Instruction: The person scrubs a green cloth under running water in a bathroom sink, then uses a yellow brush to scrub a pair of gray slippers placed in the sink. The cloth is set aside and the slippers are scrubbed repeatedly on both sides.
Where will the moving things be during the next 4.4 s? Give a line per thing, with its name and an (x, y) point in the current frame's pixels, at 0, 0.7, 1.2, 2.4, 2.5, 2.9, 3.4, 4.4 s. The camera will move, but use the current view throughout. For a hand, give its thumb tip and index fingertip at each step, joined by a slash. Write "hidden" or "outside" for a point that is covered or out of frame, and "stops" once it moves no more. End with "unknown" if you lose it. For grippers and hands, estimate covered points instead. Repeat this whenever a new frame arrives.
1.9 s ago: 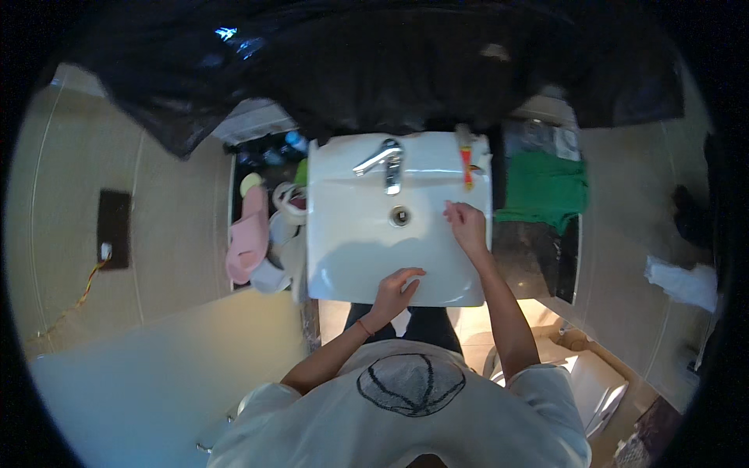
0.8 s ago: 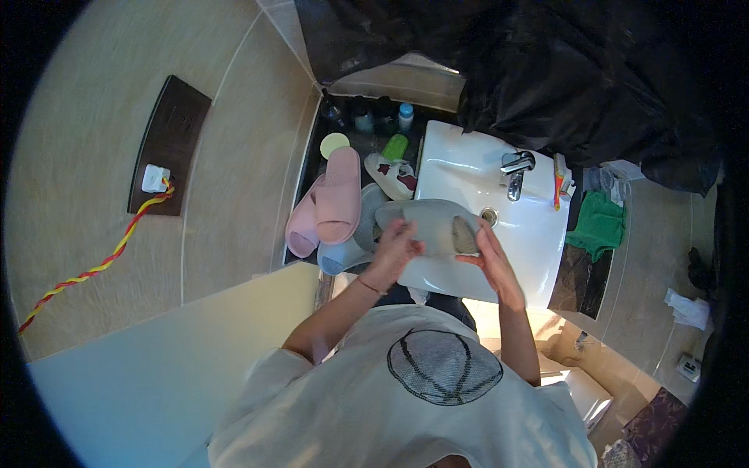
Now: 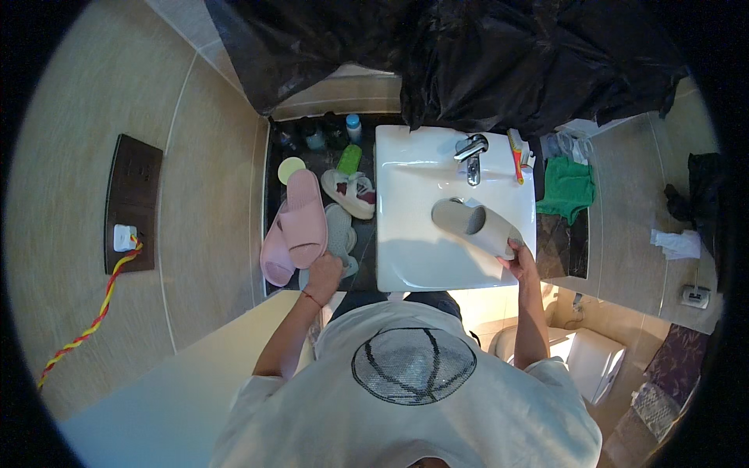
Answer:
gray slipper: (477, 227) (460, 198) stops
gray slipper: (339, 239) (386, 252) (469, 233) stops
yellow brush with orange handle: (516, 154) (516, 154) (516, 154) (382, 176) (364, 165) (352, 144) stops
left hand: (339, 267)/(334, 266) (374, 293)/(358, 276) (456, 252)/(459, 244) (321, 143)/(328, 111) (319, 145)/(328, 112) (323, 147)/(331, 120) (329, 140)/(329, 122) (326, 152)/(330, 121)
right hand: (508, 238)/(504, 236) (498, 212)/(504, 206) (522, 194)/(522, 191) (391, 182)/(385, 196) (371, 170)/(367, 183) (357, 149)/(358, 161) stops

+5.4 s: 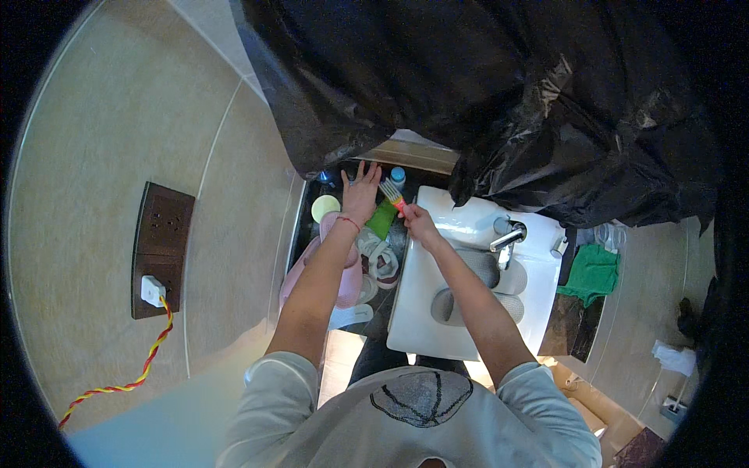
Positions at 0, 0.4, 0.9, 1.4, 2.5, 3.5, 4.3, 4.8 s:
yellow brush with orange handle: (398, 201) (401, 206) (510, 309) (528, 305) (525, 315) (522, 315) (528, 317) (533, 325)
chrome faucet handle: (507, 239) (507, 239) (507, 239) (500, 230) (488, 222) (500, 231) stops
left hand: (368, 197)/(378, 170) (365, 188)/(378, 161) (443, 268)/(449, 258) (473, 240)/(478, 238) (481, 246)/(490, 254) (492, 235)/(487, 235) (498, 280)/(486, 279) (507, 295)/(496, 296)
right hand: (404, 206)/(400, 218) (405, 210)/(401, 221) (515, 318)/(507, 312) (533, 315)/(525, 309) (531, 323)/(522, 319) (528, 323)/(519, 320) (532, 325)/(525, 320) (537, 333)/(530, 328)

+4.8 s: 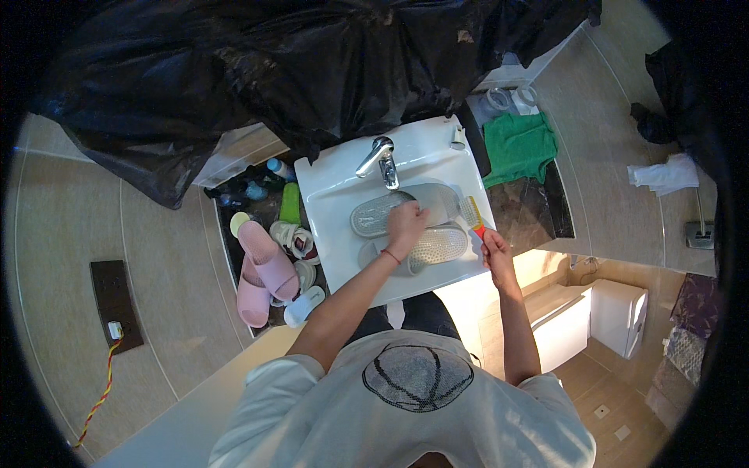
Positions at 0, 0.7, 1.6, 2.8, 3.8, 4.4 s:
gray slipper: (405, 209) (449, 217) (436, 207) (445, 199) (363, 252) (395, 246)
gray slipper: (419, 248) (419, 248) (419, 248) (419, 248) (396, 222) (397, 207)
yellow brush with orange handle: (479, 227) (513, 237) (515, 224) (500, 224) (412, 200) (469, 215)
left hand: (429, 212)/(419, 218) (472, 228)/(456, 235) (459, 214)/(444, 220) (436, 202)/(445, 197) (357, 266)/(366, 255) (374, 266)/(388, 226)
right hand: (487, 232)/(478, 231) (519, 246)/(512, 240) (524, 238)/(514, 230) (508, 236)/(498, 229) (421, 202)/(409, 204) (474, 224)/(465, 224)

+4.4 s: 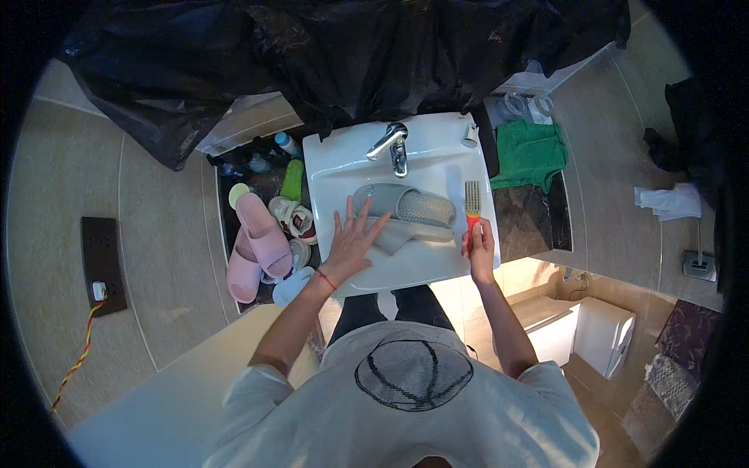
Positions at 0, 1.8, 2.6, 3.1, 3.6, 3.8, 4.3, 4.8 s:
yellow brush with orange handle: (473, 213) (455, 219) (443, 220) (383, 222) (383, 220) (383, 218) (384, 228) (436, 218)
left hand: (371, 252)/(391, 213) (393, 245)/(392, 210) (405, 242)/(402, 219) stops
right hand: (477, 222)/(467, 221) (463, 220)/(464, 221) (452, 221)/(452, 219) (419, 220)/(426, 219) (416, 217)/(422, 215) (415, 217)/(421, 212) (414, 224)/(423, 224) (440, 214)/(444, 218)

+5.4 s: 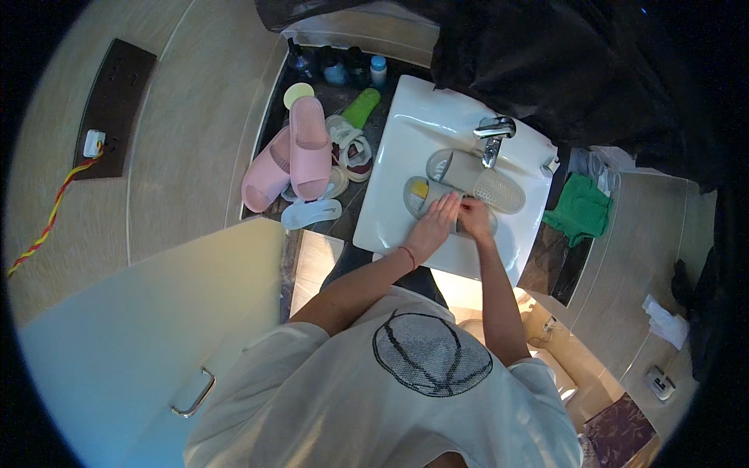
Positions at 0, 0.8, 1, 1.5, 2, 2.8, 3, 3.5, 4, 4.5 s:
yellow brush with orange handle: (425, 191) (458, 215) (484, 220) (503, 237) (470, 227) (483, 222) (489, 232) (499, 233) (484, 224) (458, 230)
right hand: (455, 205)/(461, 205) (457, 215)/(462, 217) (492, 225)/(496, 229) (503, 239)/(507, 240) (471, 232)/(480, 235) (489, 229)/(495, 234) (498, 238)/(503, 241) (499, 235)/(506, 242) (487, 229)/(492, 237) (462, 234)/(469, 240)

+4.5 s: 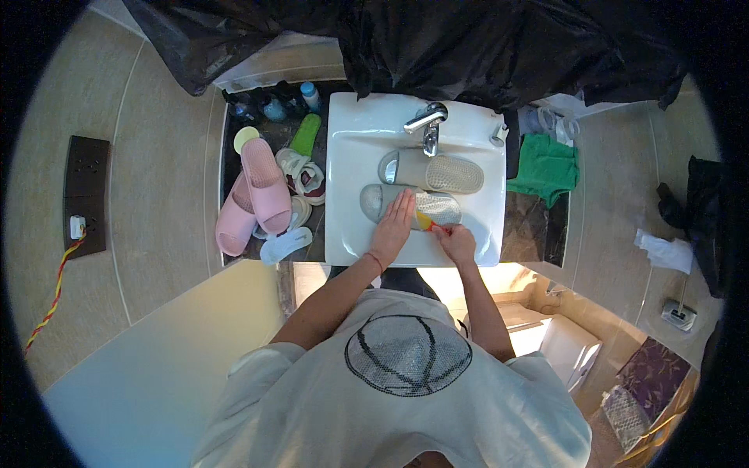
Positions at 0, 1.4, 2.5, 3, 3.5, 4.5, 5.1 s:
yellow brush with orange handle: (429, 225) (448, 203) (386, 201) (386, 194) (445, 208) (428, 220) (445, 206)
right hand: (434, 227)/(444, 231) (452, 205)/(458, 208) (414, 207)/(420, 211) (420, 203)/(432, 206) (443, 207)/(447, 208) (430, 224)/(445, 228) (447, 211)/(466, 219)

